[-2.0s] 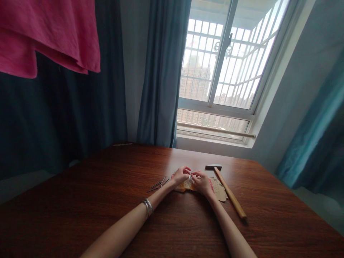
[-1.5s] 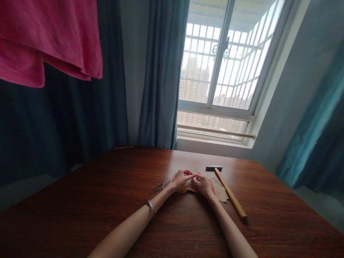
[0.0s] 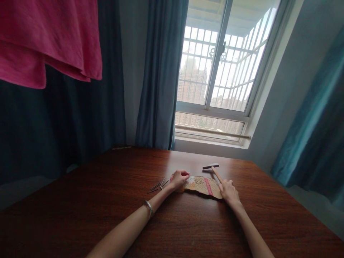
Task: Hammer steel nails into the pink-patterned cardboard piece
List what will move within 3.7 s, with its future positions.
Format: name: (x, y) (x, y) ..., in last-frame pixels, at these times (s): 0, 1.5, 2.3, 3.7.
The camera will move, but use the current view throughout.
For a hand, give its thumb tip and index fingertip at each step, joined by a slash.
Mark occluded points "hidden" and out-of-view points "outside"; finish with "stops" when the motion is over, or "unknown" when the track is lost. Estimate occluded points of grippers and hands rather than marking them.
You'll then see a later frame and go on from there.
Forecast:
wooden-handled hammer: (224, 187) (210, 189) (208, 192) (207, 192)
right hand: (221, 184)/(222, 185) (207, 185)/(202, 185) (205, 187)/(200, 187) (204, 187)/(200, 187)

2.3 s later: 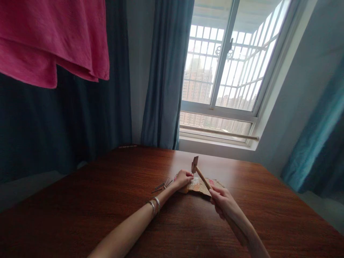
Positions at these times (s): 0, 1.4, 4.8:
wooden-handled hammer: (213, 194) (212, 195) (236, 201)
right hand: (210, 189)/(205, 188) (209, 189)/(205, 189) (233, 193)/(231, 193)

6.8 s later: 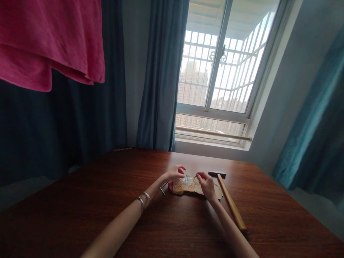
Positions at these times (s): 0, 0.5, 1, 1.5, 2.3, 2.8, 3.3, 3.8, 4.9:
wooden-handled hammer: (228, 199) (228, 199) (228, 199) (228, 199) (228, 199) (228, 199) (228, 198) (227, 190) (212, 194)
steel nail: (195, 176) (190, 176) (189, 177) stops
left hand: (184, 177)/(186, 171) (188, 179)/(190, 174) (187, 179)/(189, 175) (187, 179)/(189, 176) (191, 178)/(190, 177) stops
right hand: (198, 174)/(196, 174) (192, 174)/(189, 174) (191, 176)/(189, 177) (191, 179)/(189, 180) (191, 180)/(188, 181) (196, 180)/(193, 178) (224, 190)/(227, 193) (220, 180)/(217, 183) (206, 183)/(202, 185)

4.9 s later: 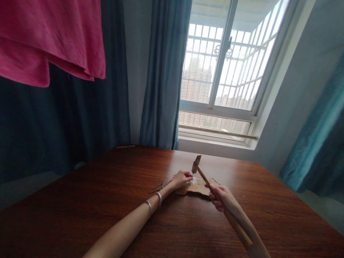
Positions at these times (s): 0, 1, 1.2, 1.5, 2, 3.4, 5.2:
wooden-handled hammer: (217, 196) (216, 197) (216, 196) (217, 195) (216, 197) (215, 198) (231, 201)

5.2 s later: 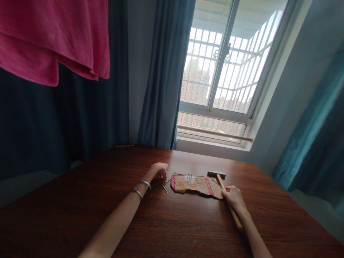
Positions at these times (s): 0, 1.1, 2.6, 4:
steel nail: hidden (180, 166) (192, 169) (192, 174)
right hand: (223, 190)/(222, 189) (221, 181)/(220, 180) (206, 182)/(204, 181) (195, 175)/(193, 174)

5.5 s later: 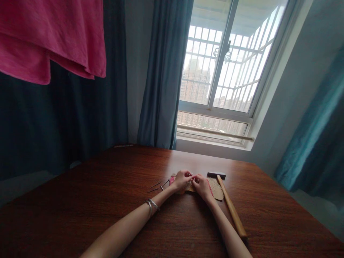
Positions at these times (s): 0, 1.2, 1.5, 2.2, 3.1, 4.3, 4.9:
wooden-handled hammer: (228, 201) (229, 200) (225, 192) (215, 191) stops
right hand: (195, 180)/(192, 180) (224, 194)/(225, 197) (220, 185)/(219, 189) (213, 186)/(209, 186) (211, 188)/(206, 190) (211, 189)/(210, 195) (211, 188)/(207, 189)

